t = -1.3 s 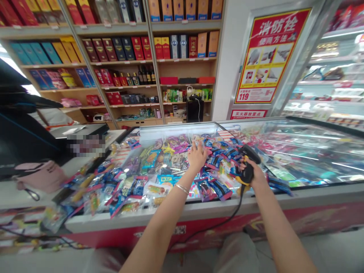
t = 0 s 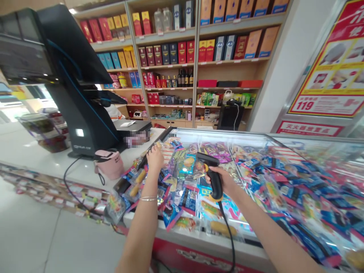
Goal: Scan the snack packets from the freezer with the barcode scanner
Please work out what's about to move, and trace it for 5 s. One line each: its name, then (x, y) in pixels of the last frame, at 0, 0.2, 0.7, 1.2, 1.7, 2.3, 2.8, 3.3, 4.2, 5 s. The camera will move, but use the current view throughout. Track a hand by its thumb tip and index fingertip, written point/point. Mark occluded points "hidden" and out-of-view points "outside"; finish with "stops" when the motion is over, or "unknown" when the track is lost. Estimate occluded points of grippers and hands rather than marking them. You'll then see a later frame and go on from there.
black and yellow barcode scanner: (213, 174) (209, 185) (214, 182) (215, 179) (215, 181) (215, 181) (319, 184) outside (291, 175) (217, 179)
blue and pink snack packet: hidden hidden (156, 168) (181, 151) (181, 152) (181, 152) (229, 149) (274, 171) hidden hidden
left hand: (158, 153)/(156, 147) (156, 160)/(152, 157) (160, 162)/(152, 159) (179, 157)/(179, 147) (179, 157)/(179, 148) (180, 156)/(179, 147) (229, 155)/(225, 143) (286, 180)/(275, 162) (202, 150)/(200, 144) (170, 162)/(163, 162)
right hand: (210, 168)/(207, 168) (205, 178)/(202, 179) (209, 174)/(207, 178) (209, 175)/(209, 179) (207, 177)/(208, 179) (209, 175)/(209, 176) (321, 175)/(309, 171) outside/(359, 205) (291, 168)/(281, 166) (213, 170)/(210, 173)

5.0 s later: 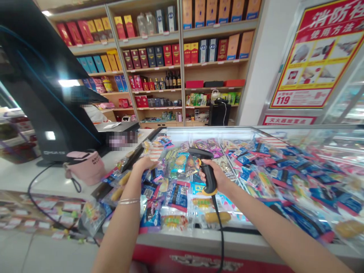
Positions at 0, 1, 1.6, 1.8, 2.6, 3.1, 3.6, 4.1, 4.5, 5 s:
black and yellow barcode scanner: (206, 169) (202, 179) (201, 179) (201, 179) (202, 182) (205, 176) (303, 156) outside outside outside
clear yellow snack packet: (150, 163) (157, 149) (164, 152) (163, 152) (164, 151) (164, 152) (203, 140) (272, 159) (270, 167) (265, 170)
left hand: (159, 160)/(151, 161) (147, 135)/(158, 147) (155, 137)/(165, 149) (154, 137)/(164, 149) (154, 137)/(165, 150) (157, 137)/(167, 148) (204, 136)/(200, 138) (279, 156)/(261, 149) (274, 160)/(265, 148) (258, 145)/(252, 139)
right hand: (202, 161)/(199, 164) (195, 174)/(195, 181) (194, 176)/(195, 181) (195, 175)/(195, 181) (194, 180)/(196, 186) (200, 171)/(196, 172) (297, 147)/(285, 147) (362, 185)/(349, 183) (361, 186)/(347, 183) (362, 180)/(352, 179)

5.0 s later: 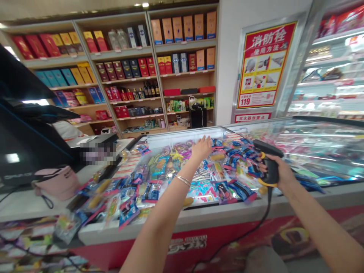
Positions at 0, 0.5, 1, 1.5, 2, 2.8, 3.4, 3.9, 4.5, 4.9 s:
black and yellow barcode scanner: (271, 161) (208, 150) (176, 160) (174, 168) (173, 167) (173, 167) (172, 167) (221, 142) (282, 163) (276, 166)
blue and pink snack packet: hidden hidden (133, 175) (141, 153) (139, 152) (139, 152) (139, 152) (169, 134) (219, 153) (219, 153)
right hand: (265, 155)/(261, 155) (205, 145)/(202, 145) (173, 156)/(172, 158) (170, 161)/(169, 165) (169, 162)/(168, 165) (169, 162)/(168, 166) (169, 161)/(167, 163) (219, 137)/(212, 136) (280, 161)/(277, 155) (274, 163)/(270, 157)

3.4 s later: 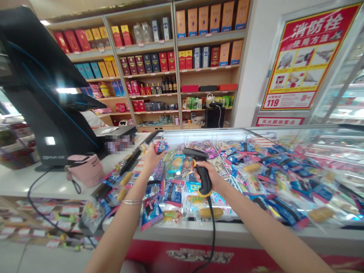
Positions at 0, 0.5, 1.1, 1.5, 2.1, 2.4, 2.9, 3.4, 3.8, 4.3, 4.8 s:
black and yellow barcode scanner: (201, 169) (271, 148) (356, 186) (342, 188) (295, 146) (204, 161) (193, 172) (197, 172) stops
blue and pink snack packet: (162, 148) (197, 132) (254, 160) (254, 160) hidden hidden hidden hidden hidden hidden hidden
blue and pink snack packet: hidden hidden hidden hidden hidden (140, 179) (138, 181) (152, 164) (162, 151) stops
left hand: (165, 151)/(158, 150) (199, 136)/(196, 126) (265, 164)/(258, 154) (264, 165)/(258, 153) (177, 131)/(178, 123) (155, 155)/(149, 154) (148, 175)/(144, 171) unknown
right hand: (198, 162)/(194, 164) (269, 142)/(258, 139) (352, 183)/(348, 174) (339, 183)/(331, 174) (290, 140)/(278, 138) (201, 155)/(198, 157) (189, 165)/(185, 168) (192, 164)/(189, 167) stops

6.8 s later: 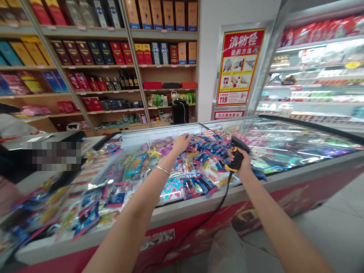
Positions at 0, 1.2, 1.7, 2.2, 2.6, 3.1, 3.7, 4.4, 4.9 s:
black and yellow barcode scanner: (238, 154) (139, 170) (142, 169) (142, 168) (142, 167) (142, 163) (221, 147) (230, 156) (231, 147)
clear yellow snack packet: hidden (86, 157) (91, 163) (115, 158) (115, 158) (116, 156) (178, 135) (191, 148) (185, 145)
left hand: (190, 137)/(189, 134) (96, 166)/(95, 161) (102, 168)/(94, 169) (118, 163)/(119, 152) (118, 162)/(119, 152) (116, 160)/(118, 149) (178, 141)/(180, 133) (192, 146)/(193, 140) (151, 138)/(153, 132)
right hand: (237, 148)/(235, 148) (136, 164)/(134, 167) (137, 163)/(136, 166) (138, 162)/(136, 167) (138, 162)/(137, 166) (139, 157)/(138, 159) (219, 141)/(217, 141) (228, 150)/(226, 151) (228, 141)/(222, 140)

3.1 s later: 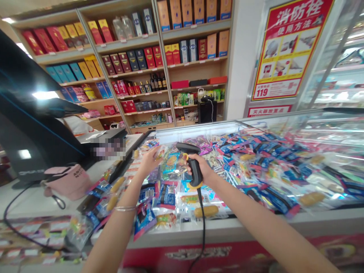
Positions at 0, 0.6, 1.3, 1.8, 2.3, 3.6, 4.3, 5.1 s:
black and yellow barcode scanner: (193, 163) (304, 149) (310, 164) (327, 150) (198, 159) (197, 169) stops
clear yellow snack packet: (161, 153) (231, 133) (245, 149) (238, 144) stops
clear yellow snack packet: (136, 154) (136, 154) (136, 154) (136, 154) (138, 154) (141, 158) (146, 154) (145, 154)
left hand: (160, 157)/(161, 146) (228, 140)/(230, 130) (245, 147)/(244, 139) (197, 135)/(196, 129) (143, 155)/(138, 149) (144, 159)/(137, 159) (146, 160)/(144, 155) (147, 160)/(147, 155)
right hand: (189, 155)/(187, 158) (300, 141)/(293, 141) (306, 155)/(302, 156) (317, 142)/(307, 140) (195, 152)/(193, 154) (191, 163)/(190, 166) stops

